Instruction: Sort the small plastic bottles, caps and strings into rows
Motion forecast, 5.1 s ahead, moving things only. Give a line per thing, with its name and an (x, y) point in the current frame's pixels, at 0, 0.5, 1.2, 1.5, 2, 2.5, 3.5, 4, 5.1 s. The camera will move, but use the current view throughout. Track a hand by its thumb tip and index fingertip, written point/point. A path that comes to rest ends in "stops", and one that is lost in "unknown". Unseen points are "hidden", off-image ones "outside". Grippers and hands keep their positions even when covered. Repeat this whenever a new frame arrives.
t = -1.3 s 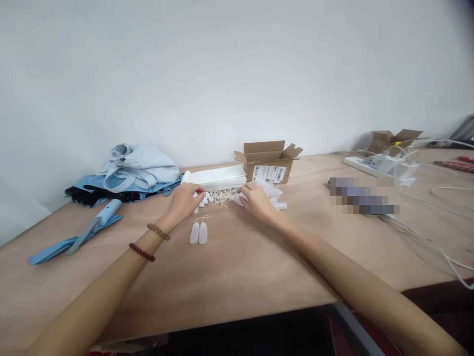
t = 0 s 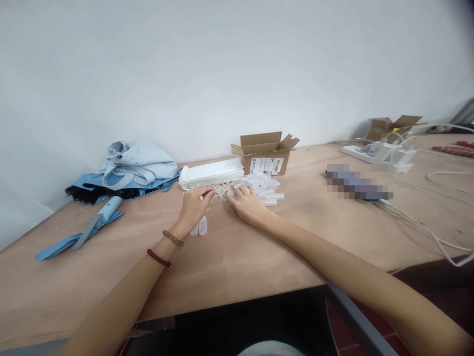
small translucent plastic bottle: (195, 230) hidden hidden hidden hidden hidden hidden (195, 225) (199, 217)
small translucent plastic bottle: (230, 194) (235, 198) (231, 205) (232, 207) (229, 203) (230, 203) (214, 220) (212, 225) (214, 217)
short cream string: (215, 193) (223, 194) hidden hidden hidden (226, 197) (216, 206) (211, 210) (212, 205)
left hand: (215, 190)/(217, 191) (219, 196)/(223, 196) (226, 201)/(229, 201) (228, 203)/(230, 204) (226, 203)/(223, 207) (229, 208)/(226, 200) (216, 231)/(214, 214) (200, 242)/(198, 223) (207, 231)/(203, 210)
right hand: (235, 203)/(230, 199) (237, 200)/(230, 197) (229, 211)/(237, 212) (229, 211)/(236, 212) (228, 210)/(226, 202) (231, 204)/(228, 200) (219, 225)/(212, 217) (213, 240)/(209, 215) (212, 230)/(211, 211)

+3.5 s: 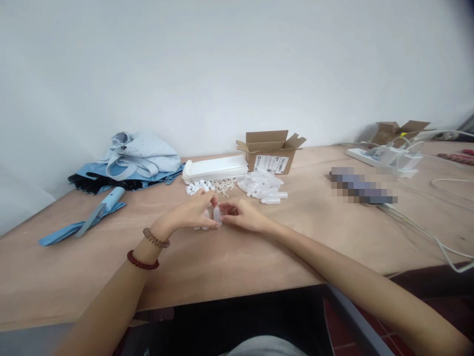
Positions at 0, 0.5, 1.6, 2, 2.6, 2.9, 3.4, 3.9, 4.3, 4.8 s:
small translucent plastic bottle: hidden hidden hidden hidden hidden hidden hidden (245, 194) (238, 192) (234, 193)
short cream string: hidden hidden hidden hidden hidden (227, 182) (227, 170) (221, 157) (214, 182) (222, 190)
left hand: (218, 225)/(217, 209) (202, 235)/(201, 216) (209, 225)/(206, 204) (206, 187)/(199, 185) (223, 186)/(225, 188) (223, 185)/(224, 189) (225, 169)/(228, 171) (220, 159)/(221, 159) (213, 184)/(215, 185) (220, 192)/(222, 192)
right hand: (222, 219)/(215, 211) (215, 234)/(212, 209) (214, 224)/(214, 205) (225, 203)/(226, 192) (257, 189)/(248, 189) (253, 192)/(247, 192) (253, 197)/(249, 190) (252, 193)/(246, 191) (245, 195)/(237, 190) (240, 199)/(232, 191)

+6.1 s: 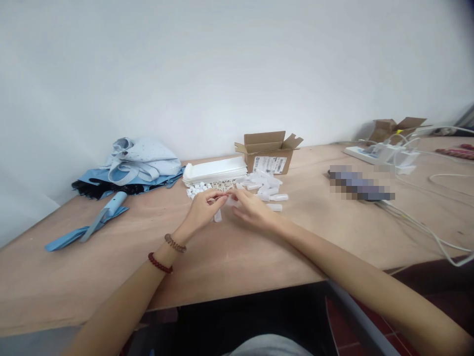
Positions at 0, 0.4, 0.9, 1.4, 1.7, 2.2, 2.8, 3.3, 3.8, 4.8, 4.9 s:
small translucent plastic bottle: (231, 201) (229, 198) (229, 197) (230, 197) (232, 196) (232, 200) (230, 204) (224, 210) stops
left hand: (227, 197)/(230, 196) (227, 195)/(229, 195) (222, 192)/(225, 191) (227, 197)/(230, 188) (235, 206)/(234, 187) (235, 208)/(237, 193) (232, 213)/(234, 195) (226, 218)/(228, 205) (225, 219)/(229, 205) (211, 223)/(209, 194) (209, 225)/(209, 198)
right hand: (237, 208)/(226, 195) (233, 204)/(227, 192) (233, 201)/(227, 191) (233, 200)/(230, 193) (235, 197)/(233, 190) (233, 195)/(232, 194) (229, 204)/(228, 202) (231, 212)/(227, 211) (232, 212)/(222, 207) (235, 214)/(229, 210) (230, 221)/(226, 208)

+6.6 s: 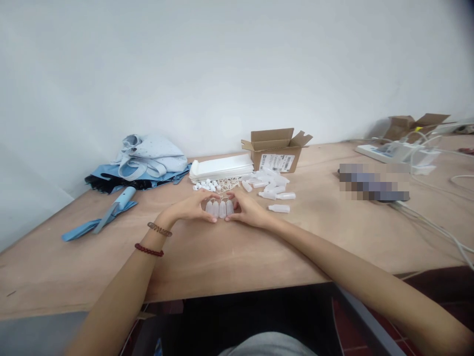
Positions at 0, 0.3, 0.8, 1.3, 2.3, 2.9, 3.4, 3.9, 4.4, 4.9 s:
small translucent plastic bottle: hidden hidden hidden hidden (245, 183) (236, 189) (238, 190) (242, 184) (240, 194) (236, 190)
short cream string: hidden hidden hidden (233, 183) (223, 179) (229, 184) (233, 184) (237, 180) (234, 189) (229, 183)
left hand: (218, 220)/(222, 200) (221, 217)/(223, 196) (219, 188)/(225, 187) (227, 184)/(233, 185) (217, 181)/(228, 179) (221, 189)/(231, 186) (229, 193)/(236, 184) (234, 196)/(240, 183) (236, 191)/(234, 190) (234, 191)/(232, 185)
right hand: (226, 220)/(225, 195) (226, 222)/(225, 196) (246, 192)/(244, 188) (249, 190)/(245, 187) (247, 187)/(252, 183) (241, 192)/(247, 189) (237, 194)/(234, 183) (240, 187)/(239, 181) (237, 199)/(233, 189) (236, 196)/(232, 186)

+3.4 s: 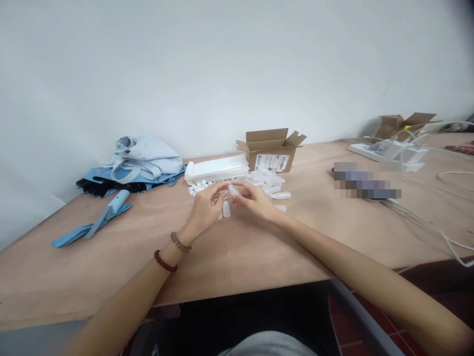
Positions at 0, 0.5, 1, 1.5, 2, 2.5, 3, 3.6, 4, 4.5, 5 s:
small translucent plastic bottle: (233, 191) (237, 185) (236, 195) (232, 191) (235, 190) (234, 204) (233, 208) stops
small translucent plastic bottle: (281, 208) (281, 208) (281, 208) (281, 208) (281, 208) (281, 208) (281, 208) (281, 208) (281, 208) (281, 208) (265, 202)
short cream string: (228, 185) (233, 181) (229, 190) (225, 184) (233, 181) hidden hidden hidden (232, 196) (232, 196) hidden
left hand: (224, 194)/(231, 185) (230, 197)/(235, 185) (231, 192)/(230, 191) (229, 193)/(227, 186) (237, 206)/(237, 188) (234, 212)/(235, 194) (232, 215)/(235, 199) (231, 215)/(235, 199) (227, 197)/(224, 186) (215, 183)/(224, 185) (231, 181)/(237, 183)
right hand: (233, 196)/(230, 184) (236, 188)/(234, 182) (233, 200)/(229, 190) (232, 197)/(227, 187) (233, 195)/(235, 189) (237, 195)/(236, 201) (240, 204)/(235, 205) (240, 204)/(235, 205) (249, 195)/(241, 195) (263, 205)/(262, 196) (263, 205)/(262, 204)

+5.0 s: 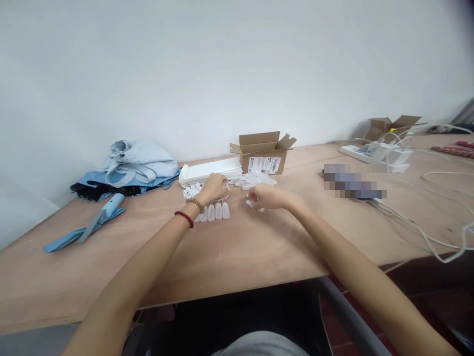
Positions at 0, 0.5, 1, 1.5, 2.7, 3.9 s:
small translucent plastic bottle: (253, 204) (229, 188) (223, 191) (227, 191) (230, 203) (231, 209)
short cream string: (227, 182) (216, 182) (220, 186) (224, 185) hidden hidden
left hand: (224, 183)/(230, 186) (214, 186)/(218, 184) (220, 192)/(224, 190) (221, 194)/(226, 189) (233, 210)/(232, 193) (232, 217)/(232, 203)
right hand: (255, 207)/(254, 206) (232, 193)/(227, 185) (229, 197)/(223, 189) (230, 195)/(227, 189) (235, 196)/(235, 198) (241, 208)/(234, 210)

